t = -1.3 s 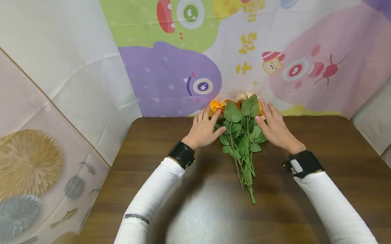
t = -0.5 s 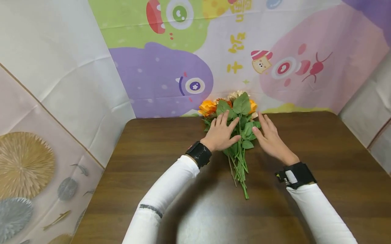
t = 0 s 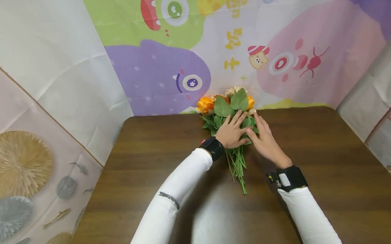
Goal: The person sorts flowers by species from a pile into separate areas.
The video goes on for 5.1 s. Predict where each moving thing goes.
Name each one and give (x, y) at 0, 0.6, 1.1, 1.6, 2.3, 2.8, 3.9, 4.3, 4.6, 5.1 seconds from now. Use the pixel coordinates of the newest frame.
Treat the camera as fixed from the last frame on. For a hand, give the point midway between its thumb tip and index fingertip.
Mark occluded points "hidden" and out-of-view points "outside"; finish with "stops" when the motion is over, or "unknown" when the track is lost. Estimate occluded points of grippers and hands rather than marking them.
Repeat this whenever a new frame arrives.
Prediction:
pile of mixed artificial flowers: (232, 127) (231, 128) (229, 129) (224, 129) (214, 129) (207, 129) (191, 130) (187, 131) (184, 132) (181, 131)

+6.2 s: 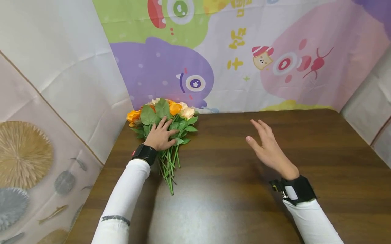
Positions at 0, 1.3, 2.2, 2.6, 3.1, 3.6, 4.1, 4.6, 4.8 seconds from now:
pile of mixed artificial flowers: (162, 134) hidden (152, 130) stops
peach rose: (182, 127) hidden (176, 130) (176, 130) (177, 131) (180, 128) (179, 117) (188, 110) (199, 110)

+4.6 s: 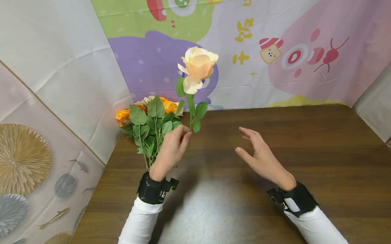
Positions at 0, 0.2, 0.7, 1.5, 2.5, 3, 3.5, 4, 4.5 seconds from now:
peach rose: (192, 108) (203, 109) (217, 113) (231, 108) (331, 118) (331, 125) (332, 133) (332, 142) (332, 142)
left hand: (189, 133) (200, 138) (219, 148) (220, 149) (218, 151) (215, 150) (215, 150) (204, 143) (175, 134)
right hand: (234, 138) (227, 144) (221, 151) (230, 146) (327, 143) unknown

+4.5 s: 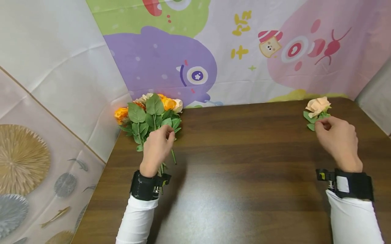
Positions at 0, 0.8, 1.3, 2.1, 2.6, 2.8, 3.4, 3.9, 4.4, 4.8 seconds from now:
cream sunflower: (156, 121) (156, 121) (156, 120) (156, 98) (185, 94) (204, 101) (230, 117) (234, 123) (229, 137) (230, 141)
left hand: (174, 132) (156, 147) (156, 146) (166, 131) (191, 136) (206, 145) (223, 156) (211, 146) stops
right hand: (310, 123) (299, 122) (294, 123) (279, 126) (236, 143) (227, 146) (224, 151) (230, 145) (229, 152) (230, 157)

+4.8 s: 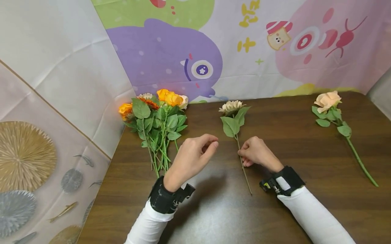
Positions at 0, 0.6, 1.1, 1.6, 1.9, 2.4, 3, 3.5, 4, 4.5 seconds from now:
open orange rose: (169, 117) (169, 117) (169, 117) (169, 117) (168, 117) (168, 115) (196, 97) (247, 101) (271, 94) (310, 105)
left hand: (215, 142) (212, 140) (185, 134) (163, 141) (163, 143) (165, 141) (188, 131) (226, 148) (224, 146) (219, 141)
right hand: (236, 153) (237, 151) (238, 142) (234, 145) (233, 147) (233, 149) (229, 148) (228, 145) (249, 134) (301, 134)

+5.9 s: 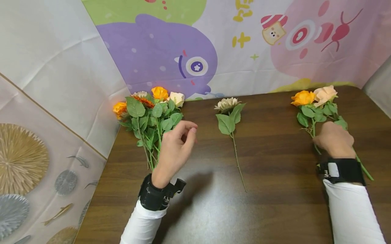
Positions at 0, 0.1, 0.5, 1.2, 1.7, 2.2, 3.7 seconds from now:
orange rose: (158, 122) (158, 122) (158, 122) (158, 122) (159, 118) (163, 98) (208, 103)
left hand: (192, 128) (181, 124) (156, 129) (160, 142) (159, 140) (166, 132) (219, 149)
right hand: (312, 139) (313, 137) (298, 120) (278, 119) (276, 120) (271, 122) (218, 149)

